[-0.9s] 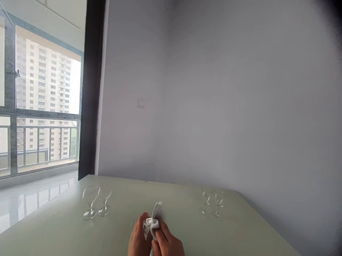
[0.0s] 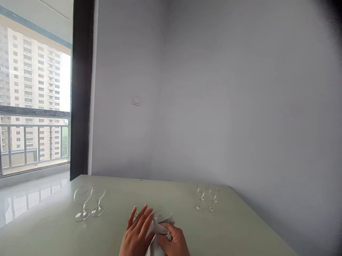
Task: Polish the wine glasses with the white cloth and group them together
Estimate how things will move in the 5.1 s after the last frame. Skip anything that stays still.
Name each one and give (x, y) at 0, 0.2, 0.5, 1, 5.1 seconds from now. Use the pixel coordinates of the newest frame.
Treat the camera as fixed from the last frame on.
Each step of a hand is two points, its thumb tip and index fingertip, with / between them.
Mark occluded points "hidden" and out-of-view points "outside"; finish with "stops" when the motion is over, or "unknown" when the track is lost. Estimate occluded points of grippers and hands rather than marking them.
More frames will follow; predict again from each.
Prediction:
clear wine glass: (151, 225) (154, 224) (163, 218) (160, 229) (160, 199)
white cloth: (160, 232) (163, 231) (169, 231) (165, 237) (163, 205)
left hand: (149, 227)/(155, 214) (157, 229)/(159, 212) (161, 224)/(164, 205) (159, 230)/(167, 211) (165, 210)/(169, 204)
right hand: (158, 238)/(153, 228) (161, 235)/(158, 224) (165, 230)/(164, 218) (158, 250)/(156, 227) (161, 213)/(157, 201)

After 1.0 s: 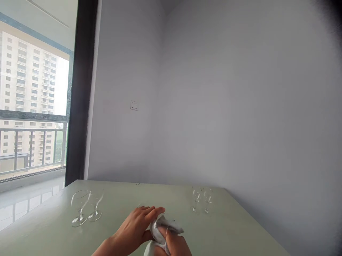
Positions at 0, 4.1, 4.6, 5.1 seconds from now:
clear wine glass: (157, 228) (157, 200) (156, 203) (155, 206)
white cloth: (162, 232) (161, 200) (174, 199) (160, 208)
left hand: (157, 230)/(164, 210) (162, 210)/(166, 205) unknown
right hand: (155, 249)/(153, 227) (158, 212)/(155, 201) (174, 189)/(170, 198) (163, 195)/(159, 210)

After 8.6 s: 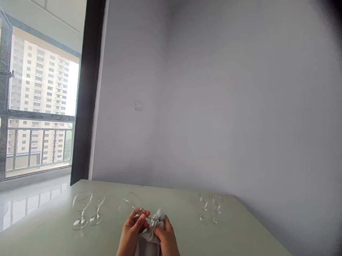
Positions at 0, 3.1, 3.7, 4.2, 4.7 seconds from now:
clear wine glass: (137, 209) (229, 214) stops
clear wine glass: (97, 208) hidden (134, 207) (143, 223) (144, 234)
white cloth: (151, 233) outside outside (165, 236) (151, 236)

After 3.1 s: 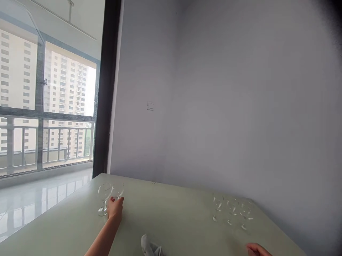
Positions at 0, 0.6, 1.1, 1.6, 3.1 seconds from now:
clear wine glass: hidden (150, 200) (158, 215) (159, 224) (167, 222)
white cloth: (151, 247) (149, 247) (179, 229) (166, 227) (174, 232)

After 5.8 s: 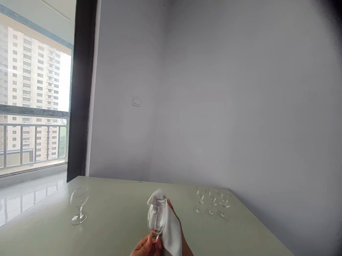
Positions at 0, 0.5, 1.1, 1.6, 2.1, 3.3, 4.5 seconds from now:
clear wine glass: hidden (144, 216) (142, 213) (144, 219) (143, 222) (134, 220) (132, 226)
white cloth: (168, 223) (151, 227) (141, 226) (159, 233) (148, 238) (143, 239) (153, 244)
right hand: (169, 202)/(154, 226) (154, 212)/(151, 221) (142, 243)/(135, 232) (160, 223)/(157, 230) (142, 242)/(144, 233) outside/(139, 240) (152, 233)/(149, 237)

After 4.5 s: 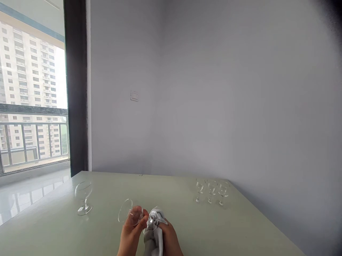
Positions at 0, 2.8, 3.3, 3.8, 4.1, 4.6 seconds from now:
clear wine glass: (134, 215) (236, 197) stops
clear wine glass: (84, 198) (84, 198) (82, 199) (125, 188) (143, 201) (144, 208)
white cloth: (154, 230) (147, 235) (147, 235) (147, 235) (150, 226) (168, 221)
left hand: (149, 214)/(144, 214) (128, 207)/(125, 203) (91, 193)/(90, 193) (132, 189)/(130, 189) (146, 204)/(145, 203) (145, 210)/(145, 209)

